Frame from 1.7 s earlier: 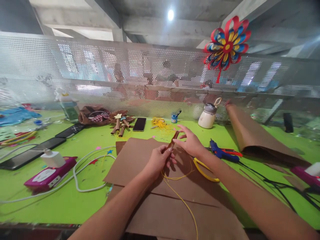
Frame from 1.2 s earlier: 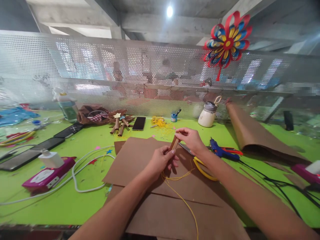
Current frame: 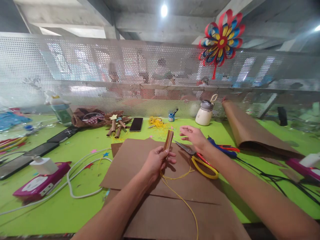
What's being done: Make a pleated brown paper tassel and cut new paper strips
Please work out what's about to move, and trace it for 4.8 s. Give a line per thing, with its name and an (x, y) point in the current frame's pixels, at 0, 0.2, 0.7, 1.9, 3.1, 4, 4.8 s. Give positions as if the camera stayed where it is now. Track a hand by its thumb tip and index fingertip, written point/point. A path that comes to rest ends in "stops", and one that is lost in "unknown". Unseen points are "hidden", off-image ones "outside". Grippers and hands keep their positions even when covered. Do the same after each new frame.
blue hot glue gun: (218, 147) (218, 147) (218, 147) (193, 144) (194, 144) (196, 139) (198, 137)
left hand: (171, 150)/(170, 152) (168, 148)/(168, 149) (165, 146)/(166, 147) (170, 150)/(170, 152) (173, 152)/(172, 154) stops
right hand: (180, 130)/(180, 130) (196, 136)/(196, 138) (227, 151)/(222, 148) (195, 149)/(192, 158) (195, 149)/(197, 160) (196, 144)/(199, 156) (198, 141)/(201, 153)

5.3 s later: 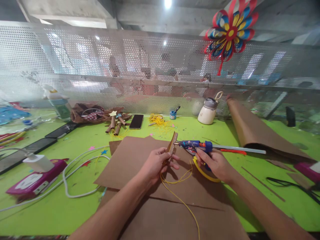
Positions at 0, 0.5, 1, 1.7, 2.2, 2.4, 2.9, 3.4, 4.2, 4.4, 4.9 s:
blue hot glue gun: (198, 145) (199, 145) (203, 137) (200, 143) (205, 134) (202, 142) (207, 135) (199, 139) (222, 151) (220, 152) (224, 156)
right hand: (198, 151)/(201, 165) (199, 150)/(202, 163) (203, 141)/(203, 151) (199, 147)/(199, 159) (205, 139)/(202, 148) (202, 147)/(200, 156) (207, 139)/(204, 149) (201, 143)/(199, 152) (229, 157)/(224, 152) (221, 151)/(217, 147) (169, 142)/(181, 127)

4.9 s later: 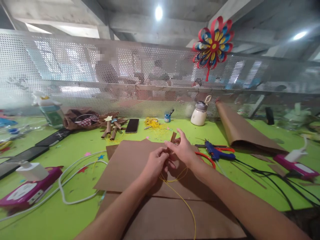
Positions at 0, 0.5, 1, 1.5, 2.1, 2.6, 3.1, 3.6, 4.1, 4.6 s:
pleated brown paper strip: (170, 144) (170, 146) (170, 147) (169, 148) (171, 149) (171, 150) (171, 150) (169, 149) (172, 146) (170, 155)
yellow string: (171, 188) (172, 188) (172, 187) (171, 187) (172, 187) (171, 187) (172, 187) (171, 188) (172, 188) (181, 184)
left hand: (170, 155)/(172, 154) (171, 157)/(173, 156) (168, 146)/(174, 155) (171, 152)/(171, 158) (172, 154)/(171, 159) (174, 154)/(172, 158) (174, 156)/(173, 160) (172, 153)/(171, 157) (172, 151)/(175, 158) (158, 139)/(157, 137)
right hand: (165, 143)/(176, 129) (170, 141)/(175, 130) (170, 144)/(174, 132) (168, 147)/(171, 137) (170, 143)/(171, 136) (171, 142)/(171, 137) (173, 140)/(172, 137) (167, 147)/(170, 137) (171, 142)/(173, 131) (173, 160)/(161, 145)

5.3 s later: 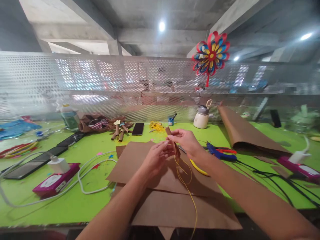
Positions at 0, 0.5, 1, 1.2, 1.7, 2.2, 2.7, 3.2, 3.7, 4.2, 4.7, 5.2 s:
pleated brown paper strip: (173, 141) (163, 142) (161, 143) (161, 142) (161, 142) (164, 144) (166, 146) (165, 144) (164, 147) (165, 149) (167, 152) (169, 154)
yellow string: (182, 180) (178, 179) (169, 170) (168, 169) (170, 172) (177, 160) (195, 186) (188, 173) (186, 175) (187, 176) (189, 176) (190, 177)
blue hot glue gun: (216, 153) (216, 153) (216, 153) (216, 153) (216, 153) (216, 153) (216, 153) (216, 153) (214, 152) (198, 133) (178, 144) (178, 144)
left hand: (170, 142)/(174, 144) (163, 140)/(165, 140) (161, 140)/(162, 140) (160, 140)/(161, 140) (160, 138)/(161, 138) (164, 140)/(164, 143) (165, 141)/(167, 144) (165, 142)/(165, 144) (163, 143)/(166, 147) (164, 145)/(166, 149) (168, 148)/(170, 152) (169, 151)/(171, 154)
right hand: (168, 138)/(170, 136) (169, 140)/(170, 146) (164, 170)/(174, 186) (166, 173)/(176, 187) (167, 176)/(179, 189) (174, 165)/(179, 175) (176, 168)/(181, 177) (225, 153)/(218, 150) (226, 157)/(221, 152) (209, 141)/(205, 144) (192, 155)/(188, 156) (190, 153)/(193, 158)

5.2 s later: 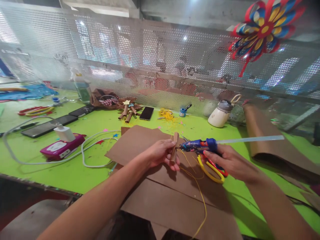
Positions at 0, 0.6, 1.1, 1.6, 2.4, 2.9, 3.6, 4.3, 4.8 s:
blue hot glue gun: (201, 146) (202, 150) (203, 148) (204, 151) (203, 154) (203, 154) (202, 156) (203, 153) (202, 158)
right hand: (203, 153)/(203, 160) (205, 157)/(205, 165) (205, 155)/(206, 163) (206, 156)/(207, 167) (206, 159)/(206, 171) (206, 160)/(207, 171) (207, 162)/(207, 174) (207, 160)/(209, 172) (206, 165)/(206, 177)

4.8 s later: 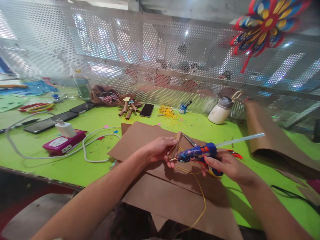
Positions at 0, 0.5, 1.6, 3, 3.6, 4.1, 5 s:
pleated brown paper strip: (175, 145) (175, 145) (173, 135) (173, 134) (171, 135) (170, 135) (174, 136)
yellow string: (194, 175) (195, 175) (196, 176) (187, 168) (188, 169) (186, 168) (187, 173)
blue hot glue gun: (201, 153) (200, 150) (231, 153) stops
left hand: (179, 142)/(180, 147) (177, 142)/(180, 148) (176, 134)/(173, 138) (182, 140)/(177, 140) (177, 134)/(175, 136) (176, 132)/(173, 135) (181, 137)/(178, 138)
right hand: (204, 160)/(204, 171) (203, 157)/(204, 170) (194, 148)/(192, 142) (179, 144)/(178, 147) (179, 146)/(178, 148) (179, 145)/(176, 149) (176, 146)/(177, 153)

